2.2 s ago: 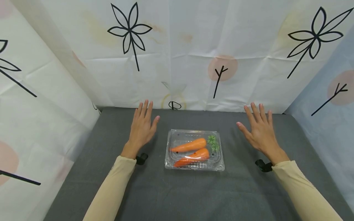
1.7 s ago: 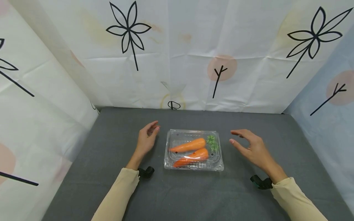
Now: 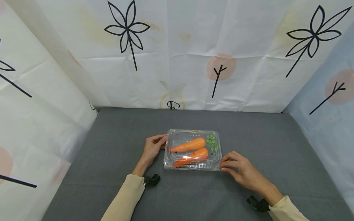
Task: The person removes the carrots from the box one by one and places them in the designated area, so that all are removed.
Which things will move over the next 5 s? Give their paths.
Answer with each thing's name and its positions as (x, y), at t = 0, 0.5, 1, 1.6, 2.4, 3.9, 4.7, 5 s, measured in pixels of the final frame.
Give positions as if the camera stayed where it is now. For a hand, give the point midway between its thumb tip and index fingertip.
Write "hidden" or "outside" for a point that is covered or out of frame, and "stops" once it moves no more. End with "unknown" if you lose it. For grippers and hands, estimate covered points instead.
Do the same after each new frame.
clear plastic clamshell box lid: (194, 149) (194, 149) (193, 142) (194, 118) (192, 114) (192, 120) stops
right hand: (220, 171) (219, 169) (223, 161) (225, 113) (215, 104) (205, 134) (191, 157) (191, 161)

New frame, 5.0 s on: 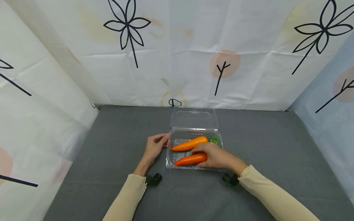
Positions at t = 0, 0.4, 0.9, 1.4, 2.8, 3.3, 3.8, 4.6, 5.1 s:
dark orange carrot with green leaves: (194, 160) (193, 160) (198, 148) (227, 129) (242, 118) (245, 120) (248, 127) (268, 131) (270, 133)
right hand: (193, 161) (192, 162) (195, 151) (227, 131) (241, 117) (245, 118) (249, 125) (269, 132) (270, 133)

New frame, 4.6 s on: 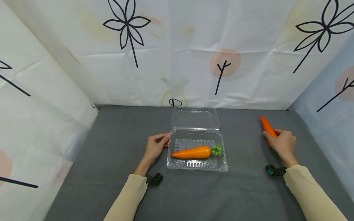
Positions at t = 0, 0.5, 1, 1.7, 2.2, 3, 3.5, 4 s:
light orange carrot with green leaves: (194, 153) (194, 153) (194, 153) (194, 153) (194, 153) (194, 157) (194, 154) (207, 135)
right hand: (270, 131) (271, 132) (266, 126) (219, 137) (198, 151) (195, 157) (195, 155) (208, 139)

